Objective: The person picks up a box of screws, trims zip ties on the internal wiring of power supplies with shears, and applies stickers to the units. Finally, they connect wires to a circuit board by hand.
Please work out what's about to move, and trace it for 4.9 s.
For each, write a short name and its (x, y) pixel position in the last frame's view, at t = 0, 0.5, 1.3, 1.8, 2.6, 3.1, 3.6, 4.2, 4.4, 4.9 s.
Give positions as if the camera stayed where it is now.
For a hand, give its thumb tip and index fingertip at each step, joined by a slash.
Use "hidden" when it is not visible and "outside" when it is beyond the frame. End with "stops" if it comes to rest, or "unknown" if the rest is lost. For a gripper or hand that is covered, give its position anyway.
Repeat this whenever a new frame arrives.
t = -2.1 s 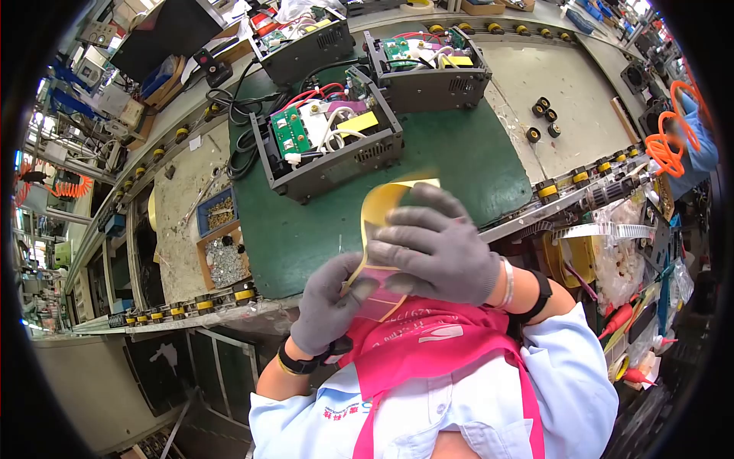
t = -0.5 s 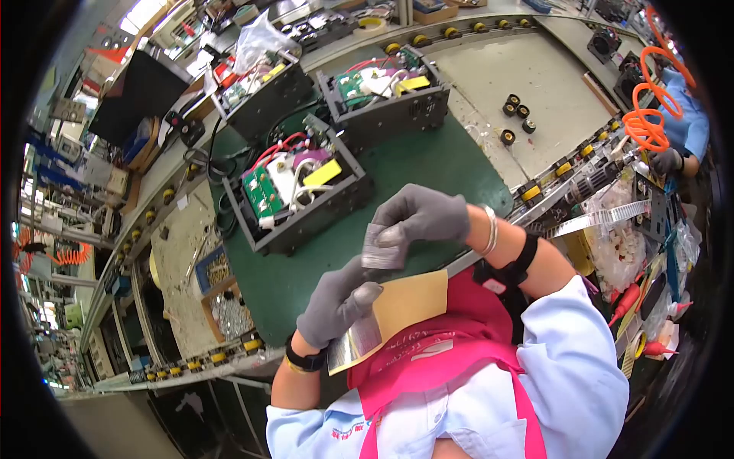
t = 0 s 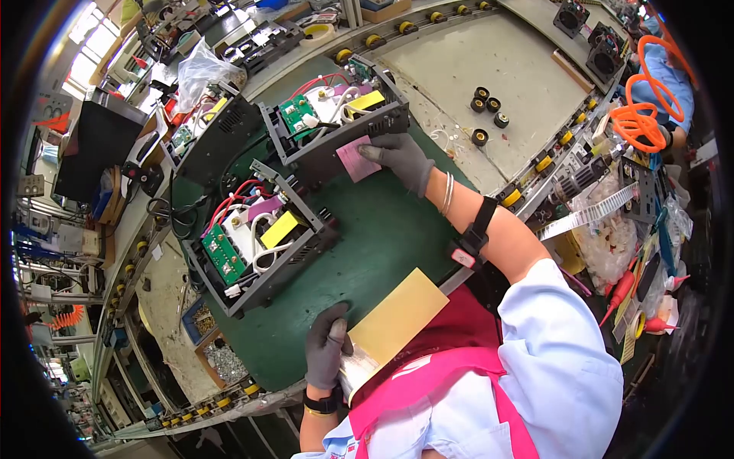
yellow sticker backing sheet: (392, 325) (391, 324) (392, 325) (392, 330) (342, 311) (339, 345) (332, 364) (360, 374) (357, 351) (308, 296)
silver label sticker: (359, 160) (357, 156) (356, 149) (349, 142) (349, 142) (349, 142) (349, 142) (349, 142) (349, 142) hidden
silver label sticker: hidden hidden hidden hidden hidden (362, 358) (375, 285) (351, 337) (328, 312) (308, 176)
left hand: (344, 321)/(344, 309) (347, 321)/(347, 309) (350, 320)/(349, 308) (356, 330)/(356, 315) (358, 353)/(341, 336) (363, 359)/(344, 340) (317, 398)/(278, 357) (350, 397)/(350, 337) (325, 356)/(323, 317) (262, 301)/(250, 291)
right hand: (360, 152)/(358, 150) (357, 147)/(358, 145) (365, 154)/(364, 160) (379, 191)/(378, 187) (367, 364)/(336, 343) (368, 356)/(339, 330) (383, 259)/(375, 258) (352, 332)/(335, 299) (341, 303)/(332, 293) (316, 172)/(307, 162)

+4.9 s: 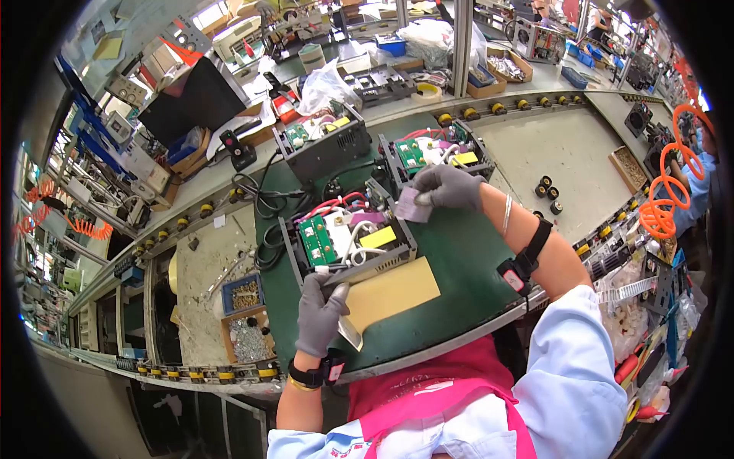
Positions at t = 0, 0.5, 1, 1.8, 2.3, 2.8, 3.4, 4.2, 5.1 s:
yellow sticker backing sheet: (384, 296) (335, 393) hidden hidden hidden hidden (362, 370) (449, 376) (556, 226)
silver label sticker: (413, 205) (408, 198) (332, 163) (334, 160) (331, 156) stops
open black power supply unit: (347, 239) (334, 331) (335, 333) (335, 334) (337, 341) (338, 340) (340, 306) (360, 275) (360, 275)
open black power supply unit: (436, 158) (444, 297) (444, 297) (444, 297) (444, 297) (444, 297) (475, 287) (428, 151) (428, 151)
left hand: (345, 288)/(333, 278) (307, 371)/(301, 370) (310, 374)/(304, 375) (310, 374)/(303, 375) (309, 378)/(302, 380) (322, 383)/(306, 377) (338, 351)/(306, 343) (425, 363)/(409, 337) (440, 329)/(432, 303)
right hand: (420, 204)/(413, 195) (413, 193)/(408, 198) (332, 157)/(335, 157) (333, 153)/(338, 153) (335, 158)/(342, 163) (316, 130)/(313, 128) (505, 357)/(496, 312) (474, 275)/(469, 281) (580, 228)/(558, 235)

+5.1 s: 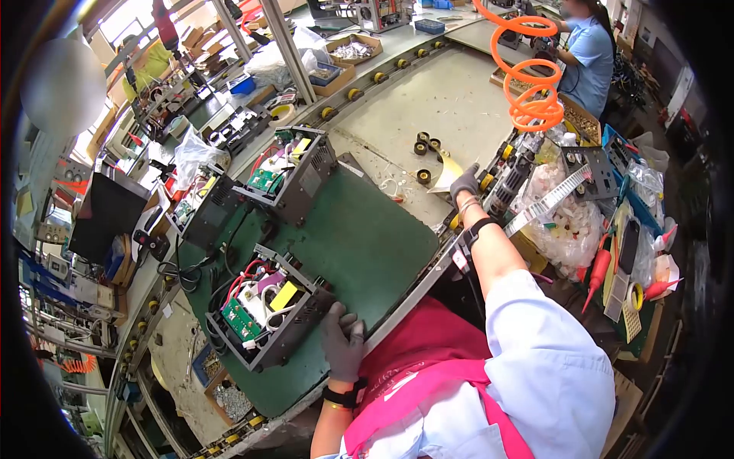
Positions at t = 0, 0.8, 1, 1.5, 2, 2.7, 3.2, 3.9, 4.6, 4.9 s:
round black rubber foot: (423, 177) (422, 170) (437, 193) (443, 194) stops
bunch of small white connectors with red wires: hidden hidden hidden hidden hidden (550, 224) (568, 216) (299, 376) (236, 380) (234, 371)
left hand: (359, 325)/(338, 305) (357, 323)/(346, 309) (359, 323)/(348, 308) (360, 328)/(352, 312) (362, 326)/(353, 312) (361, 326)/(354, 312) (361, 327)/(353, 313) (282, 360)/(307, 352) (236, 377)/(234, 368) (232, 367)/(231, 362)
right hand: (476, 163)/(460, 180) (422, 175)/(418, 168) (441, 201)/(436, 188) (539, 190)/(532, 182) (568, 233)/(567, 216) (559, 231)/(553, 219) (571, 212)/(567, 204) (310, 381)/(277, 366) (265, 344)/(236, 331) (255, 346)/(248, 337)

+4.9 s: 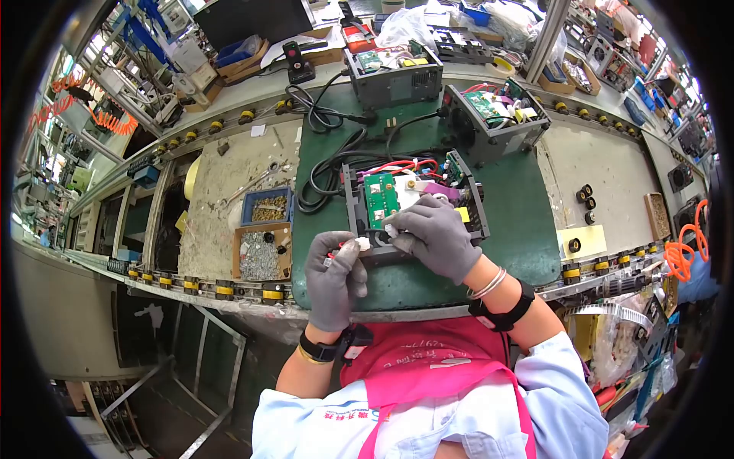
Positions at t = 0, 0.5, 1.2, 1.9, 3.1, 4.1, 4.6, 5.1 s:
bunch of small white connectors with red wires: (347, 248) (356, 247) (360, 244) (355, 238) stops
left hand: (350, 243)/(352, 236) (365, 248)/(362, 235) (370, 247)/(365, 233) (369, 236)/(368, 225) stops
right hand: (393, 241)/(393, 226) (395, 247)/(397, 237) (393, 240)/(386, 217) (396, 243)/(374, 200) stops

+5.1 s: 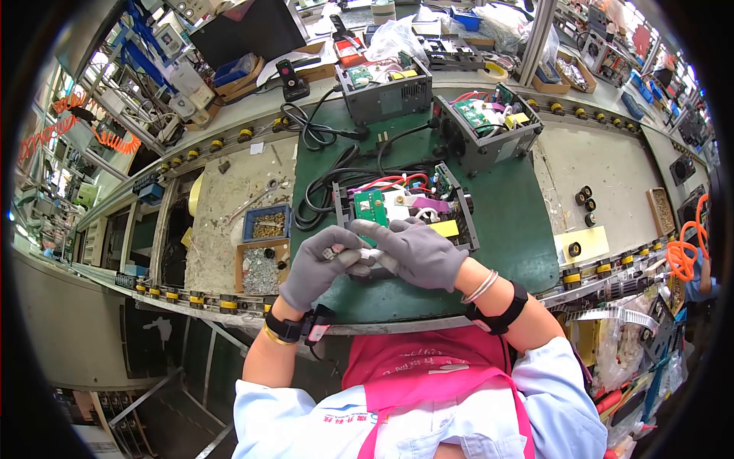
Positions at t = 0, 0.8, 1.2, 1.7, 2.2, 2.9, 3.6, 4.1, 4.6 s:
open black power supply unit: (404, 217) (404, 217) (404, 217) (404, 217) (404, 217) (367, 237) (359, 248) stops
open black power supply unit: (487, 126) (487, 126) (487, 126) (487, 126) (487, 126) (514, 206) (507, 252) (516, 235) (516, 235)
bunch of small white connectors with red wires: (339, 252) (341, 255) (342, 256) (347, 252) (349, 255) (397, 262) (445, 268) (479, 261) (488, 257)
left hand: (358, 253)/(360, 244) (358, 255)/(361, 248) (359, 256)/(361, 249) (367, 255)/(370, 247) (348, 260)/(358, 245) (353, 265)/(358, 255) (451, 263)/(459, 250) (488, 256)/(490, 243) (499, 248)/(501, 241)
right hand: (386, 261)/(359, 217) (386, 261)/(358, 219) (386, 261)/(357, 223) (383, 262)/(358, 218) (473, 170)/(470, 153) (494, 245)/(498, 232) (493, 275)/(502, 259) (512, 268)/(518, 253) (514, 267)/(522, 254)

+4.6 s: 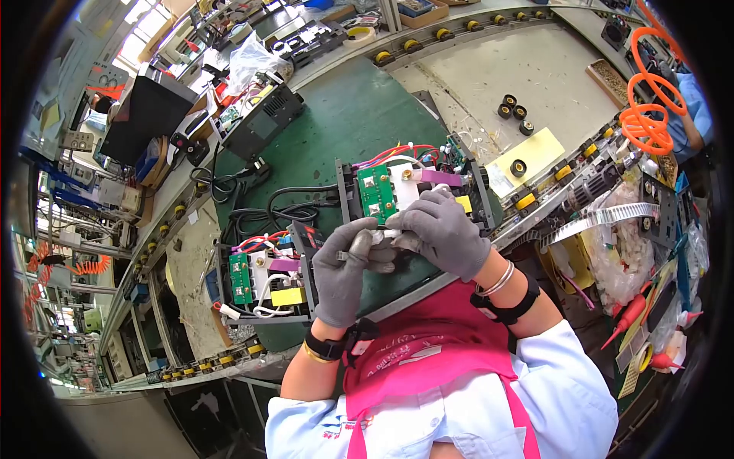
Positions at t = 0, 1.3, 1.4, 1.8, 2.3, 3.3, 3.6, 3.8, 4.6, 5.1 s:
open black power supply unit: (257, 116) (257, 116) (257, 116) (257, 116) (257, 116) (314, 120) (347, 115) stops
bunch of small white connectors with red wires: (360, 246) (365, 245) (364, 246) (365, 244) (137, 251) (240, 179) (270, 148) (280, 141) (301, 128) (306, 121)
left hand: (364, 233)/(373, 220) (374, 229)/(385, 228) (375, 230)/(387, 230) (376, 231)/(388, 227) (139, 240)/(149, 239) (227, 166)/(241, 163) (261, 144)/(268, 139) (269, 137)/(279, 132) (294, 128)/(297, 118) (295, 129)/(305, 118)
right hand: (398, 242)/(399, 225) (397, 248)/(400, 232) (396, 248)/(399, 232) (399, 245)/(397, 229) (441, 60)/(435, 40) (297, 145)/(311, 133) (307, 150)/(308, 133) (310, 133)/(312, 122) (319, 128)/(312, 118) (317, 123)/(311, 111)

